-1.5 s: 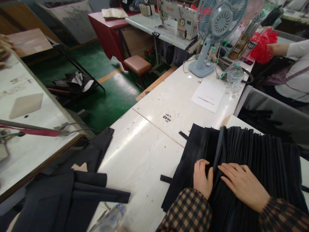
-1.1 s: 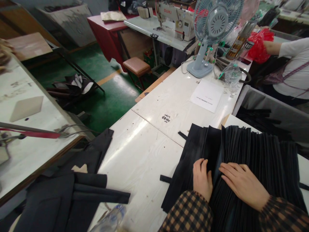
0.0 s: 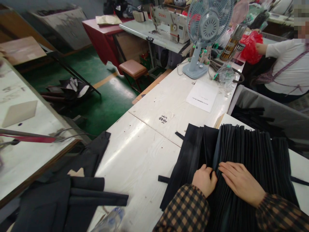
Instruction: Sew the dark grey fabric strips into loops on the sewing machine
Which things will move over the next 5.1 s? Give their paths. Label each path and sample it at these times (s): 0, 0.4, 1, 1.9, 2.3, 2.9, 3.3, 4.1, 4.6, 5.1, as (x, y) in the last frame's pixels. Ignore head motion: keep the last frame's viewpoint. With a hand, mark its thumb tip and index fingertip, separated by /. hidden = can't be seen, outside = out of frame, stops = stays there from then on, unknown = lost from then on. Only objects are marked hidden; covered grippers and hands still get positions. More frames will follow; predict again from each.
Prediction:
left hand: (216, 174)/(215, 173) (204, 170)/(206, 166) (207, 171)/(208, 162) (213, 173)/(216, 166) (215, 172)/(216, 172) (213, 169)/(215, 173) (213, 170)/(215, 173) (210, 169)/(209, 172) (206, 168)/(207, 168) (216, 173)/(218, 173)

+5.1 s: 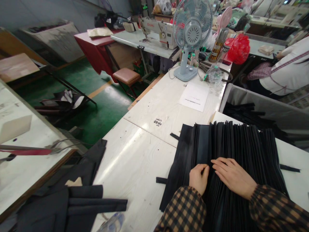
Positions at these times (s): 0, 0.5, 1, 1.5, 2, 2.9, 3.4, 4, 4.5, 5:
left hand: (208, 169)/(211, 168) (209, 169)/(210, 167) (205, 169)/(207, 163) (204, 168)/(206, 164) (210, 170)/(209, 164) (208, 167)/(210, 165) (213, 172)/(214, 168) (207, 168)/(208, 163) (210, 168)/(212, 166) (212, 169)/(215, 169)

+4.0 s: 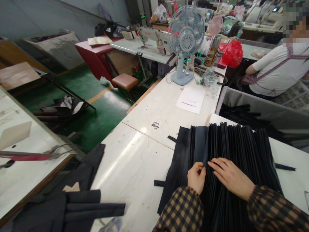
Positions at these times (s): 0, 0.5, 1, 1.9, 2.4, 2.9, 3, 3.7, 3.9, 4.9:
left hand: (203, 169)/(204, 164) (205, 169)/(208, 167) (208, 169)/(210, 170) (203, 169)/(206, 166) (202, 169)/(201, 162) (206, 170)/(207, 166) (203, 170)/(204, 162) (211, 171)/(211, 171) (211, 176)/(209, 174) (211, 172)/(210, 169)
right hand: (216, 173)/(209, 164) (217, 174)/(210, 163) (218, 174)/(211, 164) (217, 174)/(210, 166) (219, 173)/(213, 166) (220, 173)/(214, 167) (220, 173)/(214, 168) (221, 174)/(214, 166) (221, 174)/(214, 168) (219, 175)/(213, 164)

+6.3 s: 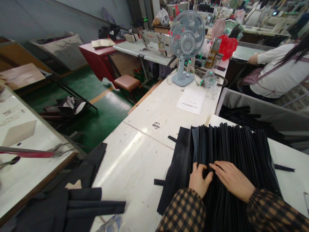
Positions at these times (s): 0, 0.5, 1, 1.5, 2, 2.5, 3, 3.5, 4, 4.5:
left hand: (210, 173)/(208, 169) (208, 171)/(208, 168) (205, 173)/(207, 166) (206, 174)/(207, 171) (206, 176)/(209, 167) (208, 174)/(208, 166) (208, 175)/(206, 165) (210, 171)/(213, 171) (207, 172)/(210, 167) (208, 174)/(209, 163)
right hand: (219, 174)/(211, 166) (217, 175)/(211, 163) (219, 175)/(213, 169) (219, 175)/(211, 168) (219, 175)/(213, 169) (220, 175)/(214, 169) stops

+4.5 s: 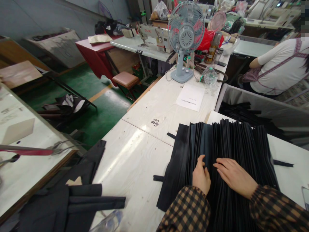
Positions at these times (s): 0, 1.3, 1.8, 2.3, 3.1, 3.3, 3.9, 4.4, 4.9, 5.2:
left hand: (206, 170)/(207, 159) (212, 171)/(213, 166) (214, 171)/(214, 170) (212, 171)/(212, 165) (210, 171)/(211, 170) (208, 172)/(211, 172) (220, 174)/(222, 172) (215, 175)/(217, 167) (215, 174)/(216, 165) (216, 173)/(217, 162)
right hand: (220, 172)/(215, 166) (222, 172)/(216, 166) (221, 172)/(215, 164) (222, 172)/(217, 167) (221, 171)/(213, 164) (220, 169)/(212, 166) (228, 171)/(218, 163) (229, 172)/(221, 165) stops

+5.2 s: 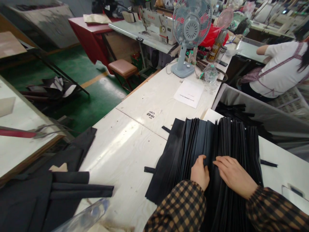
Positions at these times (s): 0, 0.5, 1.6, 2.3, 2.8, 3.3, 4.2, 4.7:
left hand: (206, 168)/(208, 158) (210, 165)/(212, 168) (207, 167)/(211, 160) (207, 169)/(212, 163) (207, 168)/(208, 159) (209, 166)/(212, 168) (214, 167)/(217, 163) (215, 169)/(217, 167)
right hand: (221, 169)/(213, 163) (221, 169)/(214, 164) (221, 169)/(214, 163) (221, 168)/(214, 163) (221, 168)/(215, 163) (221, 169)/(215, 165) (223, 166)/(235, 155) (225, 168)/(232, 155)

